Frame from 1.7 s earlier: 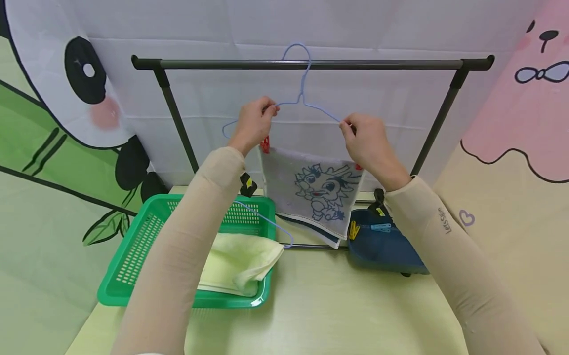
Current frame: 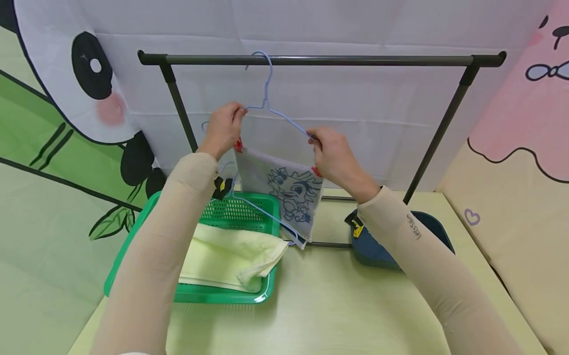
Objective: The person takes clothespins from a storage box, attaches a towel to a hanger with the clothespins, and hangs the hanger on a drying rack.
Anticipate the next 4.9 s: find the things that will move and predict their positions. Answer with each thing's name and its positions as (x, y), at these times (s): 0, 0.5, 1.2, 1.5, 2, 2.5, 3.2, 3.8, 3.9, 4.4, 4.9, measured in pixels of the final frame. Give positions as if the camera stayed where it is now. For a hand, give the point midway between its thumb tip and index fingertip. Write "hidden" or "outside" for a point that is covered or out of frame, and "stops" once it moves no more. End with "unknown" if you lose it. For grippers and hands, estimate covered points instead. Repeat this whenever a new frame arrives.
light blue wire hanger: (266, 105) (258, 104) (247, 104) stops
gray towel with dragon print: (282, 192) (277, 187) (271, 183) (270, 183) (268, 178) (257, 173) stops
left hand: (238, 111) (234, 108) (224, 108) (222, 108) (219, 135) (222, 177) (224, 197) stops
right hand: (302, 137) (293, 138) (282, 137) (280, 137) (279, 138) (290, 145) (332, 182) (358, 206) (362, 208) (375, 219) (376, 225)

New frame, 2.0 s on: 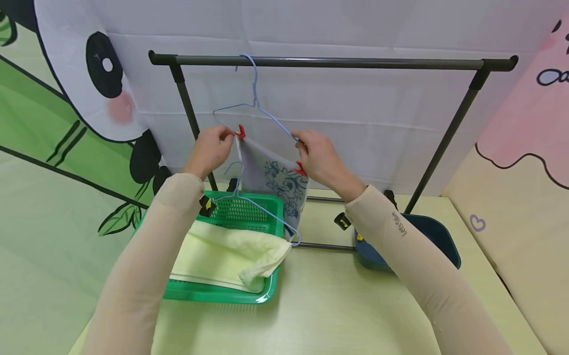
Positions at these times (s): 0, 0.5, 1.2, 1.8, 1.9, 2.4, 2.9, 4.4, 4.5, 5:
light blue wire hanger: (237, 193) (237, 193) (238, 191) (239, 190) (239, 190) (240, 189) (240, 189) (223, 168) (222, 167) (211, 161)
pale yellow towel: (229, 255) (229, 255) (229, 255) (229, 255) (229, 255) (229, 255) (235, 256) (233, 244) (233, 242) (232, 236)
left hand: (226, 135) (228, 176) (230, 196) (232, 197) (231, 196) (231, 192) (230, 193) (217, 173) (216, 173) (210, 168)
right hand: (286, 139) (296, 146) (338, 184) (364, 208) (367, 211) (380, 222) (381, 228) (382, 237) stops

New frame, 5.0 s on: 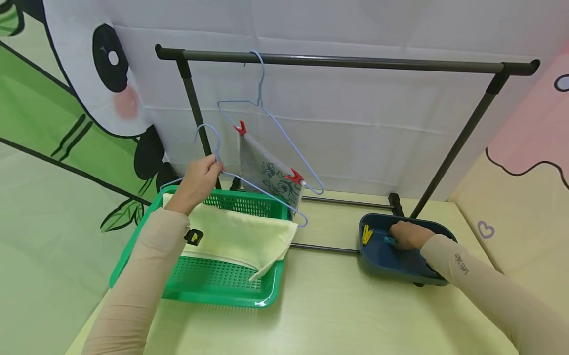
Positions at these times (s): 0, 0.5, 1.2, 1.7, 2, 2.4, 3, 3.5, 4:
light blue wire hanger: (218, 162) (214, 152) (223, 139) (236, 138) (245, 140) (251, 139) (253, 140) (258, 142) (263, 143)
pale yellow towel: (236, 238) (241, 227) (250, 223) (263, 223) (267, 223) (270, 224) stops
light blue clothespin: (389, 240) (387, 238) (383, 232) (380, 222) (378, 220) (375, 218) (368, 214) (358, 212) (353, 208)
left hand: (214, 167) (211, 157) (220, 146) (235, 143) (243, 147) (248, 148) (250, 149) (256, 149) (260, 149)
right hand: (385, 243) (382, 241) (375, 233) (372, 222) (372, 219) (368, 217) (365, 212) (355, 207) (349, 207)

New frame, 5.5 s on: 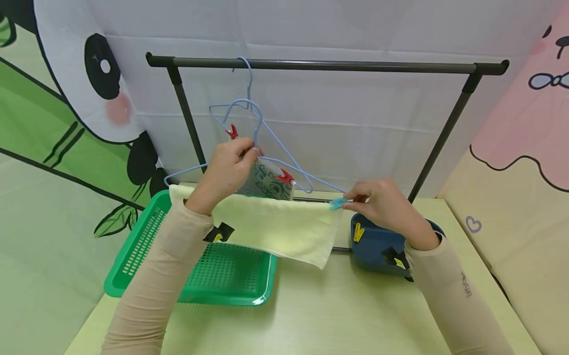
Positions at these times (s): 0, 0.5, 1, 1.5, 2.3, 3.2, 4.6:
light blue clothespin: (339, 203) (336, 204) (336, 201) (339, 195) (342, 194) stops
right hand: (336, 207) (331, 207) (330, 205) (332, 199) (338, 197) (353, 212) (352, 230)

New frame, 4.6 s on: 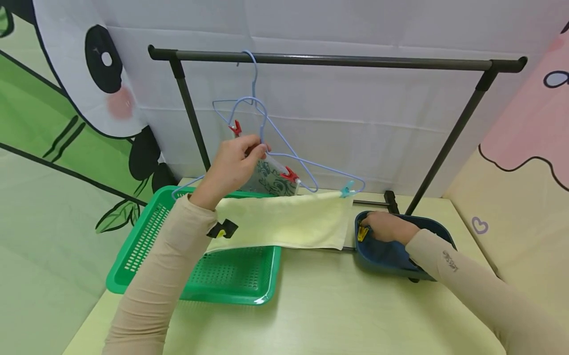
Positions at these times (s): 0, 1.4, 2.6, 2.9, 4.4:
light blue wire hanger: (262, 144) (263, 145) (268, 147) (271, 149) (280, 143)
pale yellow towel: (274, 221) (275, 223) (277, 223) (279, 223) (290, 221)
light blue clothespin: (348, 190) (349, 192) (351, 197) (351, 200) (368, 185)
yellow clothespin: (363, 233) (366, 236) (372, 239) (374, 237) (376, 231)
left hand: (260, 151) (261, 153) (263, 157) (266, 160) (276, 156)
right hand: (356, 230) (361, 234) (369, 237) (369, 235) (369, 231)

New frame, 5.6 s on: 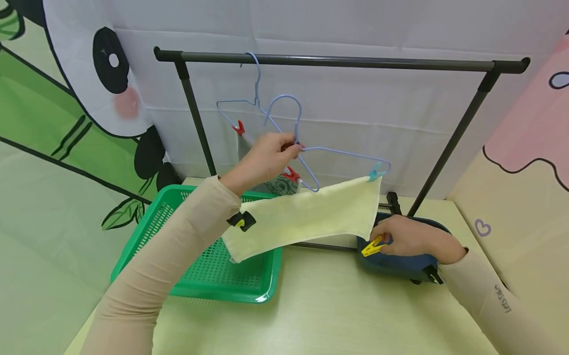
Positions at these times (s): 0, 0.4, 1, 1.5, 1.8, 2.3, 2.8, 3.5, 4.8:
light blue wire hanger: (296, 141) (302, 145) (315, 151) (324, 148) (327, 150) (328, 149) (329, 149) (330, 149) (337, 149)
pale yellow towel: (303, 216) (315, 220) (322, 219) (332, 212) (334, 206) (354, 202) (358, 203) stops
light blue clothespin: (375, 174) (385, 179) (391, 178) (412, 176) (413, 178) (414, 168) (415, 169) (413, 167) (412, 164)
yellow clothespin: (373, 248) (364, 251) (338, 247) (321, 241) (318, 238) (311, 231) (309, 229) (305, 230) (297, 232)
left hand: (294, 152) (300, 157) (313, 162) (321, 160) (324, 162) (326, 162) (328, 161) (328, 161) (334, 161)
right hand: (366, 247) (358, 249) (332, 247) (316, 239) (311, 237) (305, 232) (303, 230) (301, 234) (292, 234)

